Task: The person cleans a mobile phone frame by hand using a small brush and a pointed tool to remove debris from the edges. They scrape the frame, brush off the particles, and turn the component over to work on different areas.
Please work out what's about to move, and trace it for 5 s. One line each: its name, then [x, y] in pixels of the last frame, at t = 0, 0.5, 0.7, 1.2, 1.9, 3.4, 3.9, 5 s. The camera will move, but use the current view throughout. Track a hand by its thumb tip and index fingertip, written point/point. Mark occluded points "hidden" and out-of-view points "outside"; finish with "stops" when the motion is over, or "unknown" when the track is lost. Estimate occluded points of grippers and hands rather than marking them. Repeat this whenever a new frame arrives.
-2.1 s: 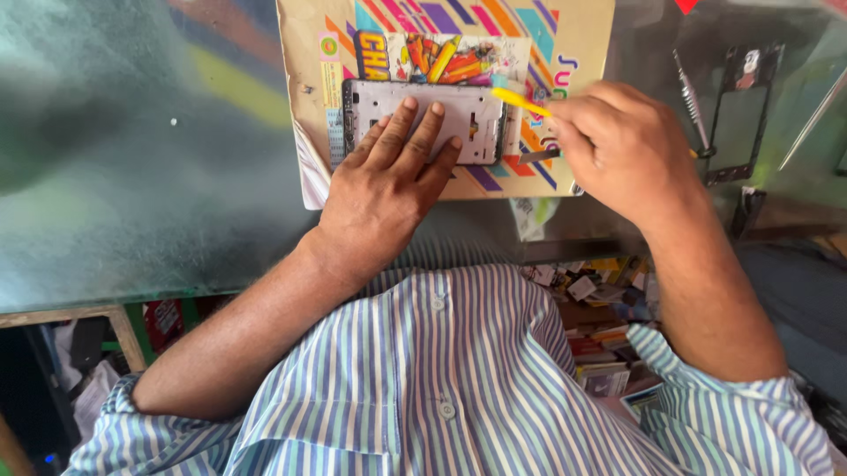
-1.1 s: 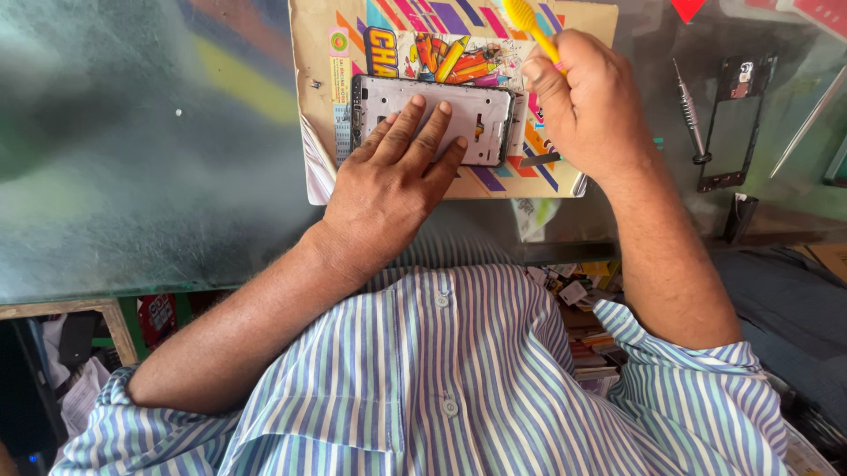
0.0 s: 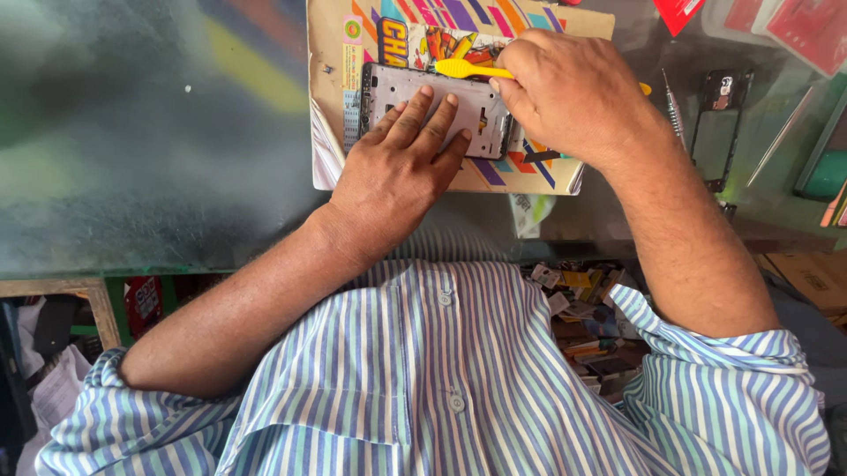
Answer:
yellow and pink toothbrush: [540, 78] [512, 58] [511, 75] [450, 59] outside [684, 76] stops
left hand: [442, 165]/[458, 131] [436, 164]/[456, 129] [437, 164]/[454, 129] [436, 164]/[455, 128] [444, 168]/[454, 131] [450, 165]/[456, 111] [456, 168]/[460, 115] [456, 167]/[466, 118]
right hand: [502, 85]/[518, 68] [472, 56]/[495, 55] [475, 87]/[479, 53] [427, 65]/[443, 53] [571, 9]/outside [517, 137]/[512, 108] [507, 135]/[503, 110] [492, 107]/[488, 88]

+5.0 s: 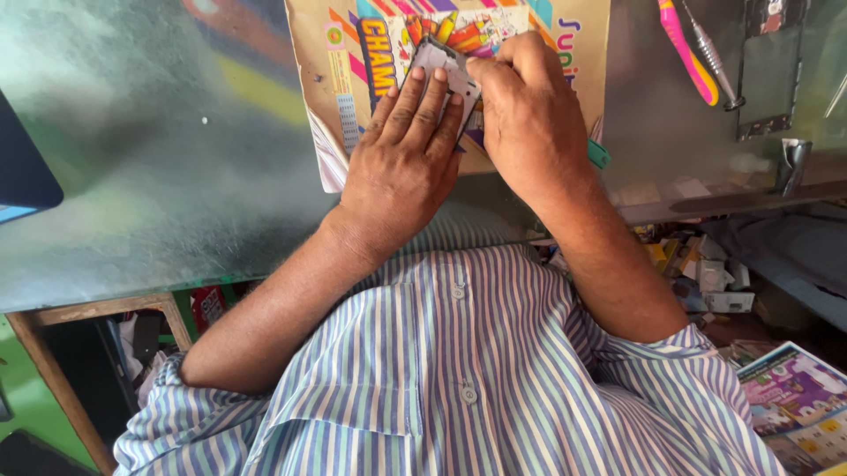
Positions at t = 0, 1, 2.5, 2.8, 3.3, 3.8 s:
phone frame with silver plate and black rim: [423, 110] [418, 103] [418, 100] [415, 107] [416, 100] [412, 95]
green-handled blade cutter: [543, 115] [548, 115] [541, 102] [540, 110] [525, 77] [518, 71]
right hand: [482, 79]/[474, 60] [490, 83]/[483, 64] [477, 73]/[465, 48] [482, 80]/[475, 56] [456, 57]/[448, 38] [450, 53]/[445, 40]

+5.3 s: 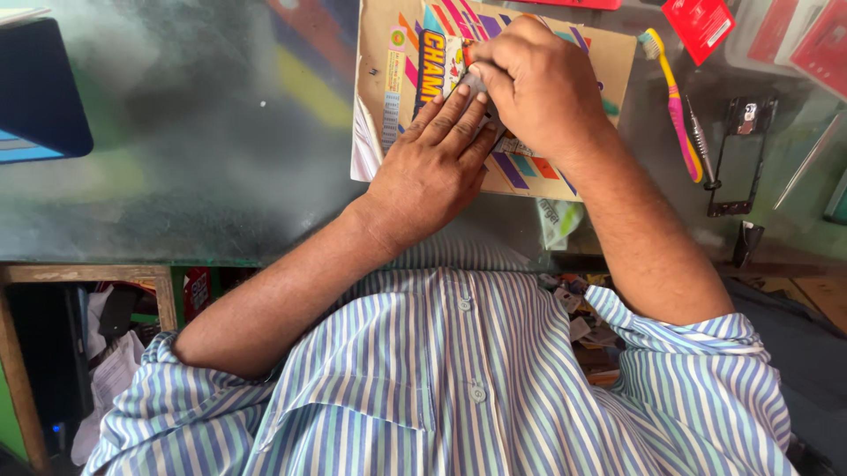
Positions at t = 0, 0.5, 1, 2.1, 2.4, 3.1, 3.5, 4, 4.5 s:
green-handled blade cutter: [549, 82] [542, 81] [544, 68] [551, 85] [552, 89] [552, 86] [554, 83] [566, 97] [558, 94]
right hand: [478, 71]/[480, 44] [491, 67]/[490, 59] [493, 56]/[502, 56] [564, 61]/[561, 67] [498, 90]/[492, 72] [510, 83]/[522, 79] [525, 77]/[512, 63] [522, 82]/[514, 79] [522, 84]/[526, 87]

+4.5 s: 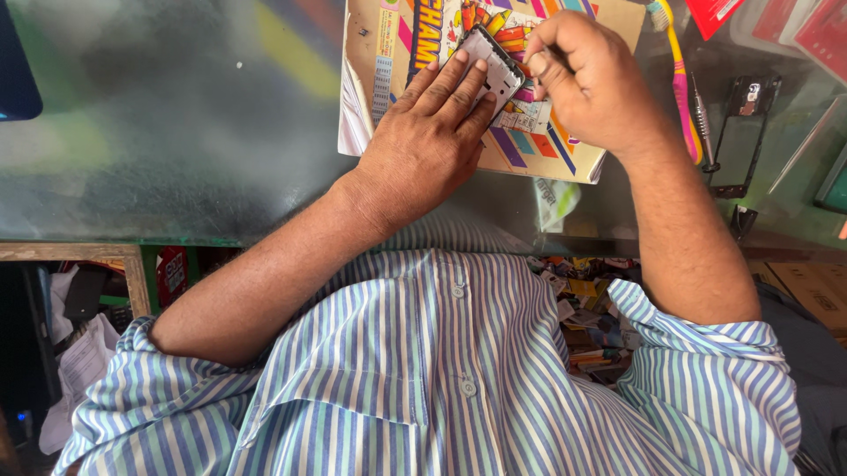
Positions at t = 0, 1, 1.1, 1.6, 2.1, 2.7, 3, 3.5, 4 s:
phone frame with silver plate and black rim: [459, 95] [463, 93] [464, 92] [466, 93] [464, 89] [469, 94] [475, 114] [480, 115] [509, 122]
green-handled blade cutter: [572, 66] hidden hidden [588, 93] [580, 93] [606, 129] [574, 127] [666, 102] [593, 185]
left hand: [475, 139]/[492, 95] [477, 139]/[492, 92] [479, 137]/[493, 91] [477, 141]/[494, 94] [486, 139]/[495, 91] [480, 141]/[501, 95] [516, 113]/[504, 69] [427, 29]/[436, 31] [387, 23]/[387, 13]
right hand: [532, 55]/[536, 58] [542, 52]/[544, 43] [531, 64]/[540, 55] [551, 97]/[561, 102] [531, 86]/[536, 68] [592, 80]/[574, 61] [541, 74]/[542, 58] [607, 55]/[615, 46] [508, 181]/[514, 156]

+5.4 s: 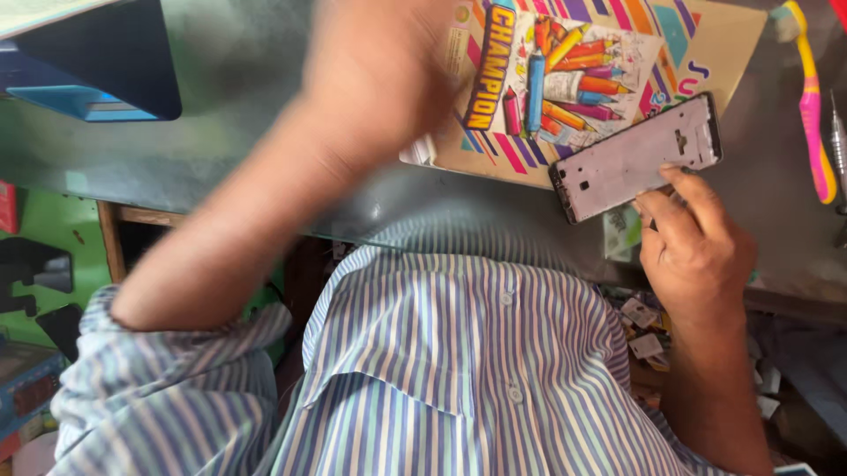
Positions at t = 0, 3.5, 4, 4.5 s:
phone frame with silver plate and black rim: [635, 157] [548, 185] stops
green-handled blade cutter: [701, 245] outside hidden hidden
right hand: [643, 212]/[646, 207] [844, 171]/outside outside [799, 217]/[837, 205]

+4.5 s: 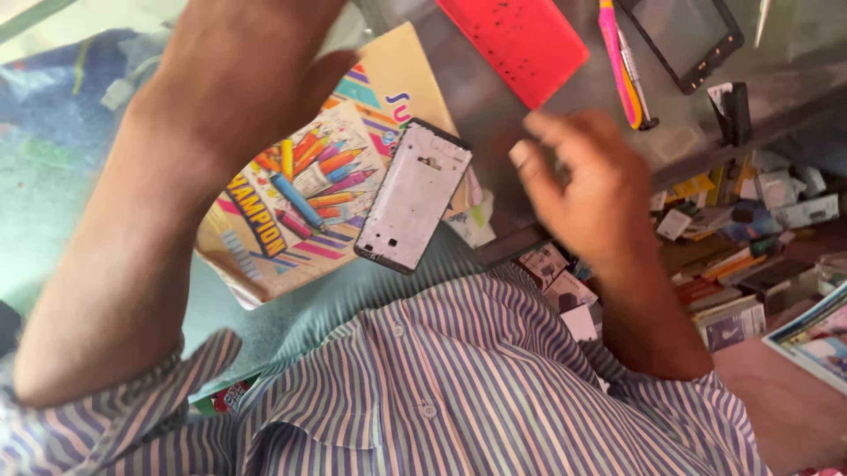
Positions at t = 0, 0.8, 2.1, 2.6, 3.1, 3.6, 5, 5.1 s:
phone frame with silver plate and black rim: [413, 196] [413, 196] [419, 183] [428, 173] [395, 110] [408, 101] [404, 129] [403, 128]
green-handled blade cutter: hidden hidden [428, 232] [430, 233] [433, 235] [436, 238] [420, 295] [415, 299]
red phone back cover: [516, 37] [459, 90] hidden [343, 103] stops
left hand: [324, 85]/[320, 10] [198, 264]/[159, 248] [160, 285]/[178, 287] [245, 261]/[231, 227] [260, 236]/[267, 211] [248, 224]/[264, 200] [225, 231]/[251, 215] [226, 232]/[251, 214]
right hand: [530, 142]/[546, 114] [469, 149]/[475, 147] [433, 258]/[369, 203] [414, 257]/[350, 187] [374, 225]/[341, 149] [383, 184]/[376, 136] [372, 257]/[366, 192] [368, 263]/[362, 199]

